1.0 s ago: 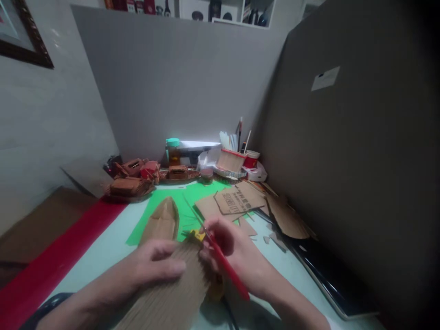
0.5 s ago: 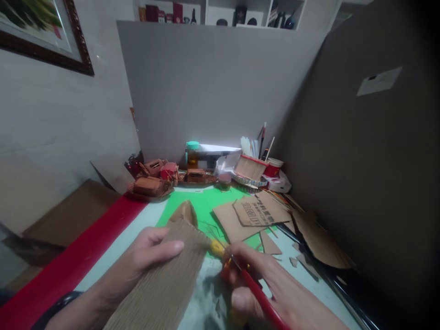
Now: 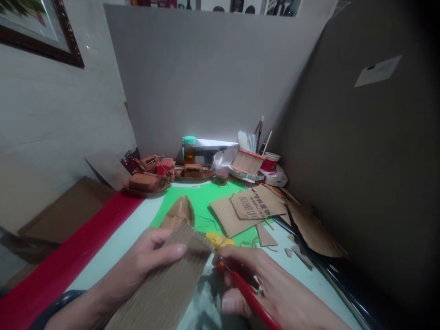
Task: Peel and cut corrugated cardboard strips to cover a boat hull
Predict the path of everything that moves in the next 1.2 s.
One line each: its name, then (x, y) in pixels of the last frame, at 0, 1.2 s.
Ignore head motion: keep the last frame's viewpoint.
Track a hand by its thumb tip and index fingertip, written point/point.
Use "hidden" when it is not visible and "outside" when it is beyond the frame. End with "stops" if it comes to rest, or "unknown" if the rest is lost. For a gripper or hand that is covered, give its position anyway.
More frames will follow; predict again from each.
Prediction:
left hand: (191, 246)/(201, 249) (192, 248)/(195, 264)
right hand: (215, 300)/(217, 272) (209, 299)/(239, 301)

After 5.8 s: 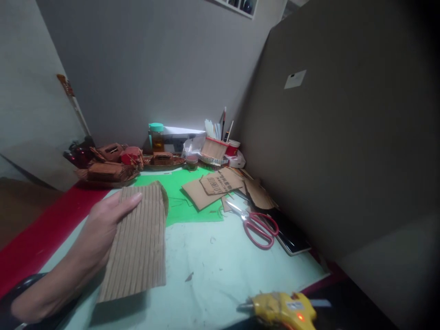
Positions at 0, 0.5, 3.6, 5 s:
yellow glue gun: (220, 237) (233, 224) hidden (189, 202)
corrugated cardboard sheet: (136, 243) (129, 234) (174, 233) (178, 174)
corrugated cardboard piece with torn ridges: hidden hidden (186, 201) (177, 218)
left hand: (148, 196)/(148, 196) (140, 190)/(139, 193) (161, 186)/(161, 173) (172, 196)/(162, 193)

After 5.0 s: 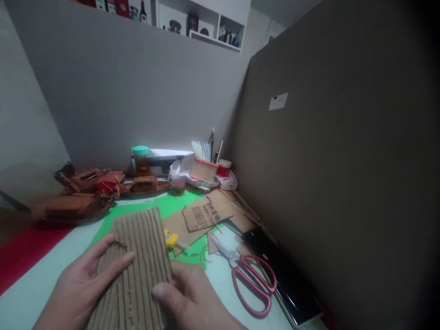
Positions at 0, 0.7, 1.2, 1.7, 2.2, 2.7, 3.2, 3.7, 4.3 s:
corrugated cardboard sheet: (137, 220) (23, 304) (19, 293) stops
corrugated cardboard piece with torn ridges: (134, 280) (143, 248) (97, 261) (113, 263) (111, 257) (81, 278) (95, 292) (93, 303) (94, 326)
cardboard boat hull: hidden (47, 292) (47, 292) (47, 292) (69, 269) (79, 244) (75, 264) (69, 270) hidden
left hand: (133, 246)/(127, 237) (67, 236)/(69, 232) (93, 243)/(101, 232) (105, 257)/(110, 237) (105, 255)/(108, 253) (93, 256)/(104, 242) (91, 275)/(107, 254) (96, 276)/(118, 265) (110, 287)/(104, 311)
right hand: (148, 291)/(147, 287) (141, 265)/(148, 269) (96, 266)/(106, 290) (107, 294)/(117, 310) (114, 289)/(113, 302) (90, 312)/(103, 322) (143, 236)/(144, 230) (135, 246)/(129, 248) (126, 249)/(130, 230)

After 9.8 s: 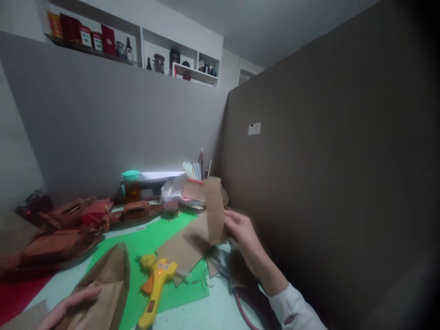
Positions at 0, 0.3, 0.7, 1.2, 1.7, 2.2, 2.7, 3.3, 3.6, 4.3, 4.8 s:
cardboard boat hull: hidden (92, 311) outside outside outside (71, 313) stops
long plain cardboard strip: (215, 211) (179, 248) (102, 323) (107, 328) (144, 295) outside outside outside outside (110, 311) (130, 274)
right hand: (218, 215)/(216, 213) (185, 247)/(183, 250) (111, 327)/(122, 326) outside (143, 293)/(159, 304) outside (145, 315)/outside outside outside (121, 319)/outside (122, 291)/(149, 309)

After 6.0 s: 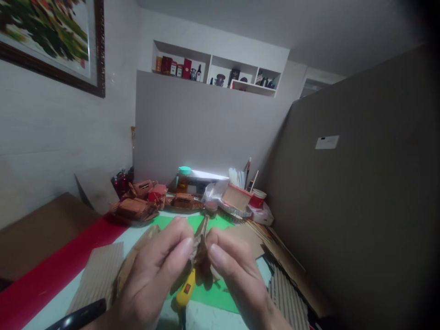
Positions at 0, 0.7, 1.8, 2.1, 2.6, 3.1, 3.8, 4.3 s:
long plain cardboard strip: (201, 243) (206, 251) (202, 250) (202, 248) (204, 237) (202, 234) (205, 239) (205, 241)
right hand: (209, 246)/(209, 277) (211, 249)/(217, 295) (207, 256)/(209, 284) (207, 255)/(207, 280) (203, 244)/(211, 271) (199, 245)/(210, 264) (199, 246)/(217, 266) (202, 250)/(220, 267)

